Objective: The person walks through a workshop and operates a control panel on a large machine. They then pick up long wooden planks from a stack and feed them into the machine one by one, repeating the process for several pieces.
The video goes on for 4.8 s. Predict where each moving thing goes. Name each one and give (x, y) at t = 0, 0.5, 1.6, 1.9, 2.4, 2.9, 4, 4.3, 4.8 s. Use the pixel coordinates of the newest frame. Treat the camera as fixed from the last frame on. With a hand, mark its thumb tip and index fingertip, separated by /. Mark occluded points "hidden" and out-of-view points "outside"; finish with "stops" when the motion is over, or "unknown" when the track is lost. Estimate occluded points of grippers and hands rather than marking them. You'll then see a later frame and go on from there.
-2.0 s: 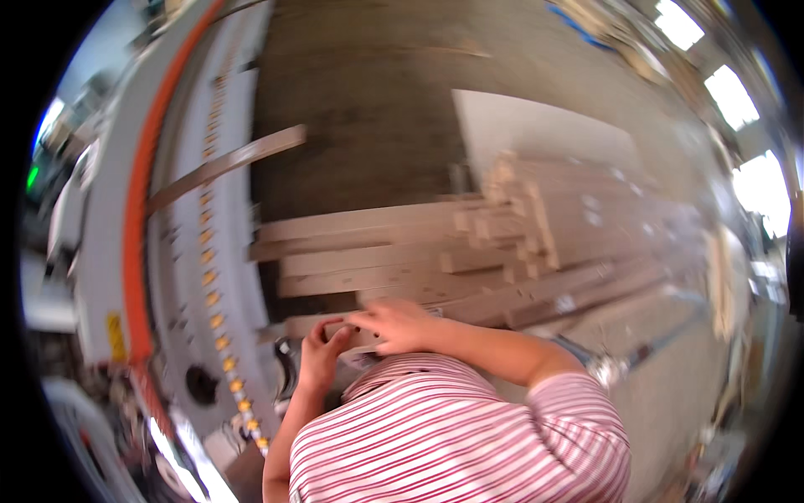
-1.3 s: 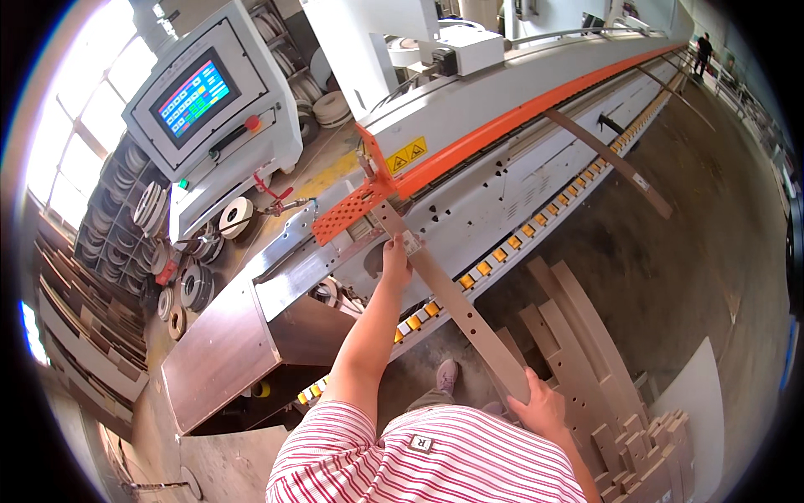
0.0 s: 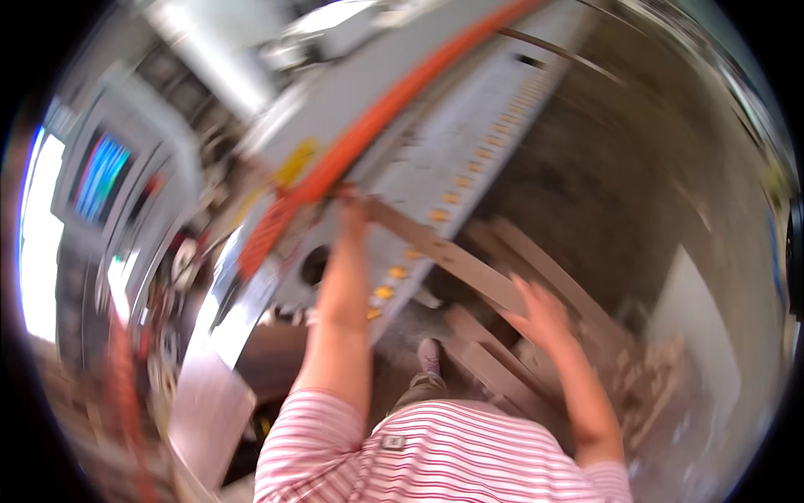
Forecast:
long drilled wooden plank: (446, 255) (595, 30) stops
long drilled wooden plank: hidden (679, 479) (554, 419) (389, 359) (331, 331) (326, 305) (680, 312) stops
long drilled wooden plank: hidden hidden hidden hidden hidden hidden (665, 464) (664, 469) (595, 433)
left hand: (342, 192)/(356, 190) (387, 256)/(382, 241) (354, 267)/(357, 267) (321, 245)/(327, 247) (311, 240)/(324, 240) (312, 234)/(328, 235) (411, 274)/(409, 254) (445, 307)/(448, 287) (467, 351)/(465, 333)
right hand: (510, 316)/(518, 279) (626, 442)/(643, 430) (554, 411)/(570, 382) (509, 390)/(523, 361) (475, 376)/(485, 340) (477, 372)/(488, 337) (622, 437)/(636, 426) (620, 447)/(637, 433) (583, 435)/(592, 416)

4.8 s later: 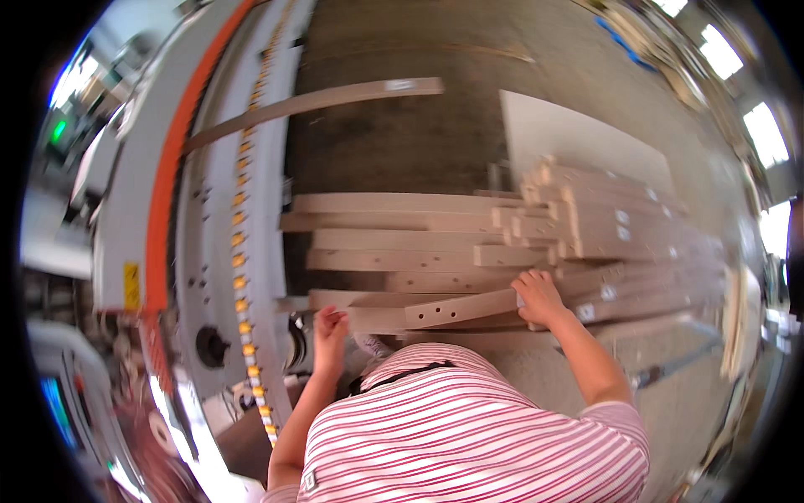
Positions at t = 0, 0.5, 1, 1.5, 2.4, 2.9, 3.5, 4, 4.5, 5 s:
long drilled wooden plank: (528, 298) (265, 330) (240, 344) (238, 339) (265, 251) (257, 115) stops
long drilled wooden plank: hidden hidden hidden hidden hidden (612, 295) (454, 311) (306, 323) (286, 316) (287, 318)
left hand: (345, 319)/(336, 306) (246, 319)/(257, 315) (194, 327)/(201, 321) (188, 332)/(199, 323) (188, 263)/(193, 256) (298, 309)/(290, 295) (313, 311)/(316, 309) (201, 333)/(207, 328) (193, 325)/(200, 318) (187, 330)/(196, 322)
right hand: (522, 307)/(515, 286) (383, 317)/(356, 284) (361, 343)/(339, 309) (356, 340)/(334, 308) (345, 259)/(321, 224) (524, 314)/(527, 292) (440, 324)/(430, 294) (411, 331)/(417, 318) (336, 323)/(356, 314) (323, 319)/(344, 310)

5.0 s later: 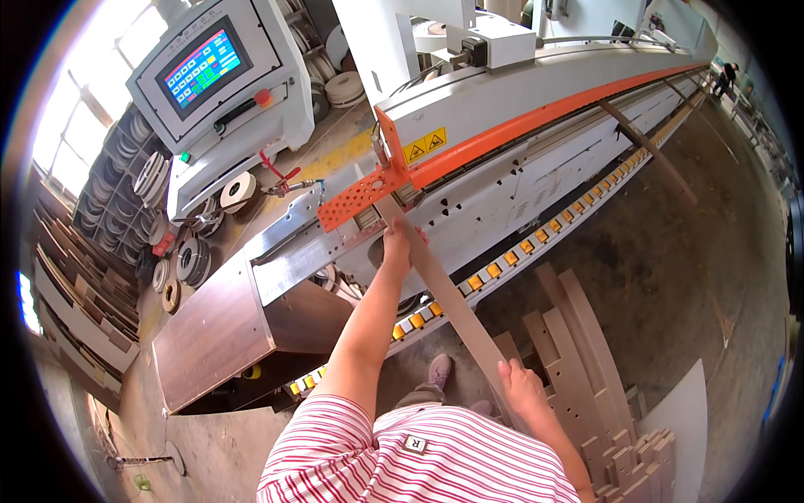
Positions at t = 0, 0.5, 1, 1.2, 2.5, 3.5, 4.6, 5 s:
long drilled wooden plank: (459, 312) (468, 295) (530, 271) (698, 119) stops
long drilled wooden plank: hidden hidden hidden hidden (477, 344) (453, 297) (531, 290) (648, 217)
left hand: (396, 217)/(407, 222) (408, 210)/(422, 216) (451, 198)/(449, 194) (449, 228)/(447, 215) (398, 227)/(405, 231) (397, 217)/(413, 221) (458, 196)/(461, 198) (473, 276)/(473, 260)
right hand: (502, 364)/(512, 373) (517, 354)/(525, 364) (584, 350)/(591, 344) (605, 446)/(608, 443) (531, 449)/(550, 437) (504, 401)/(526, 386) (563, 367)/(580, 344) (603, 502)/(618, 496)

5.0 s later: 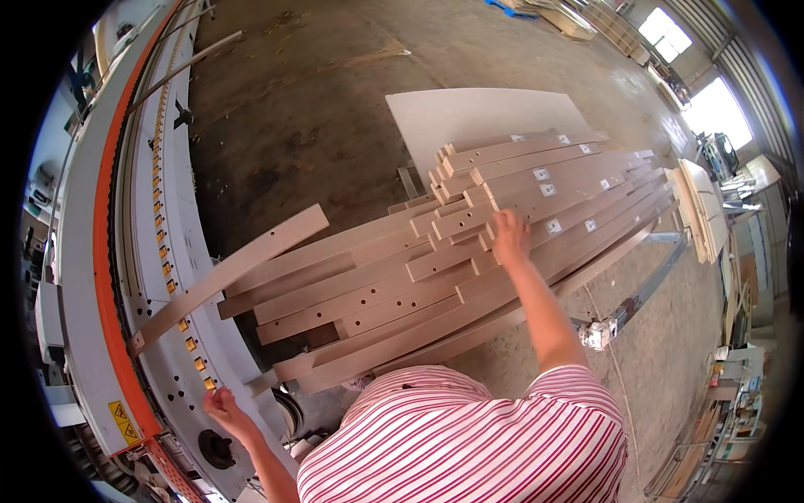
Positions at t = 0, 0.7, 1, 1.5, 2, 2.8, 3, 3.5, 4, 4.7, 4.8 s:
long drilled wooden plank: (575, 201) (564, 205) (448, 289) (254, 450) (226, 459) (204, 428) (204, 381) (108, 177) stops
long drilled wooden plank: hidden hidden hidden hidden hidden hidden hidden (559, 204) (554, 210) (419, 312) (421, 313)
left hand: (223, 393)/(211, 389) (291, 396)/(287, 389) (312, 370)/(316, 364) (202, 454)/(205, 448) (192, 443)/(196, 433) (180, 426)/(186, 414) (166, 389)/(173, 376) (200, 400)/(194, 396) (263, 384)/(254, 376) (319, 380)/(325, 372) (316, 379)/(321, 375)
right hand: (501, 235)/(497, 218) (484, 248)/(472, 235) (354, 361)/(329, 346) (374, 355)/(362, 334) (330, 392)/(301, 370) (313, 372)/(286, 350) (300, 346)/(274, 320) (447, 250)/(439, 236) (474, 256)/(470, 237) (396, 336)/(374, 317) (394, 338)/(372, 319)

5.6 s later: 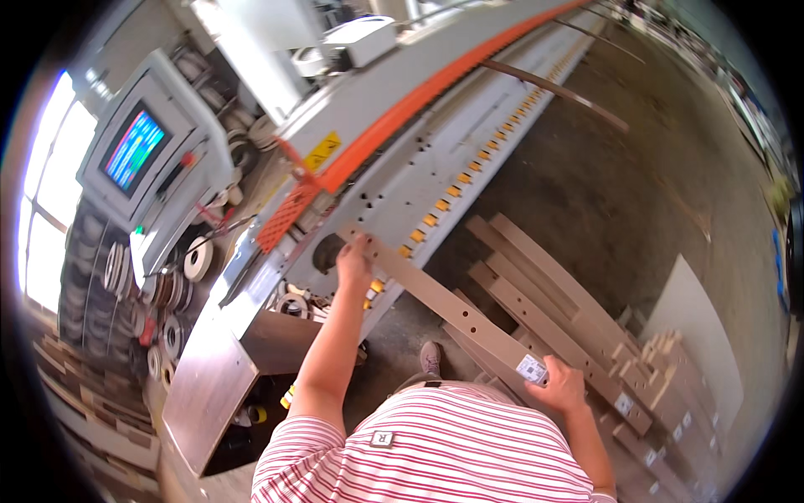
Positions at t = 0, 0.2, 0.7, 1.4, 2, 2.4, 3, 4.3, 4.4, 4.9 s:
long drilled wooden plank: (446, 306) (401, 283) (368, 268) (373, 241) (579, 43) stops
long drilled wooden plank: (553, 333) (553, 333) (553, 333) (553, 333) (553, 333) (539, 334) (394, 291) (413, 230) (443, 222) (513, 65)
left hand: (359, 236)/(363, 238) (351, 231)/(356, 233) (332, 229)/(342, 230) (342, 214)/(354, 218) (379, 237)/(371, 226) (442, 307)/(442, 301) (332, 237)/(338, 242) (354, 194)/(365, 197) (359, 193)/(365, 194) (406, 279)/(402, 260)
right hand: (529, 384)/(544, 364) (485, 360)/(500, 334) (445, 336)/(454, 303) (456, 317)/(466, 286) (567, 342)/(588, 326) (550, 362)/(561, 339) (486, 364)/(496, 332) (496, 307)/(500, 273) (501, 300)/(509, 260) (576, 433)/(594, 413)

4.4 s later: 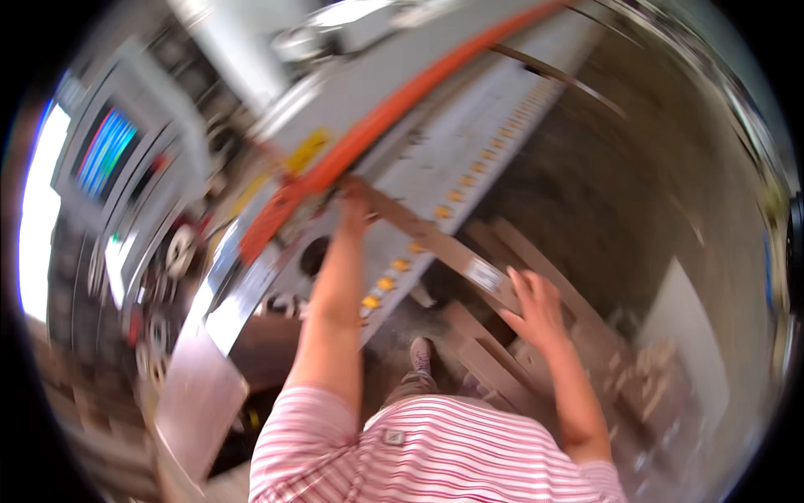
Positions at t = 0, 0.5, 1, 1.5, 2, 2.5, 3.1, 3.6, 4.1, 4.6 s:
long drilled wooden plank: (440, 243) (532, 58) (532, 58) (532, 58) (532, 58) (532, 58) (532, 58) (532, 58) hidden hidden
long drilled wooden plank: hidden (658, 459) (659, 459) (623, 441) (498, 377) (395, 313) (387, 300) (402, 276) (500, 256) (500, 256)
left hand: (336, 193)/(342, 193) (394, 294)/(390, 273) (424, 345)/(428, 332) (480, 368)/(485, 357) (317, 262)/(319, 259) (324, 241)/(334, 241) (310, 237)/(322, 240) (326, 218)/(337, 221) (340, 221)/(337, 213) (407, 290)/(406, 275)
right hand: (500, 314)/(508, 274) (572, 433)/(589, 413) (603, 429)/(616, 419) (506, 394)/(517, 366) (533, 404)/(546, 380) (490, 393)/(507, 370) (478, 377)/(492, 347) (495, 354)/(506, 322) (532, 368)/(534, 363) (615, 405)/(628, 396)

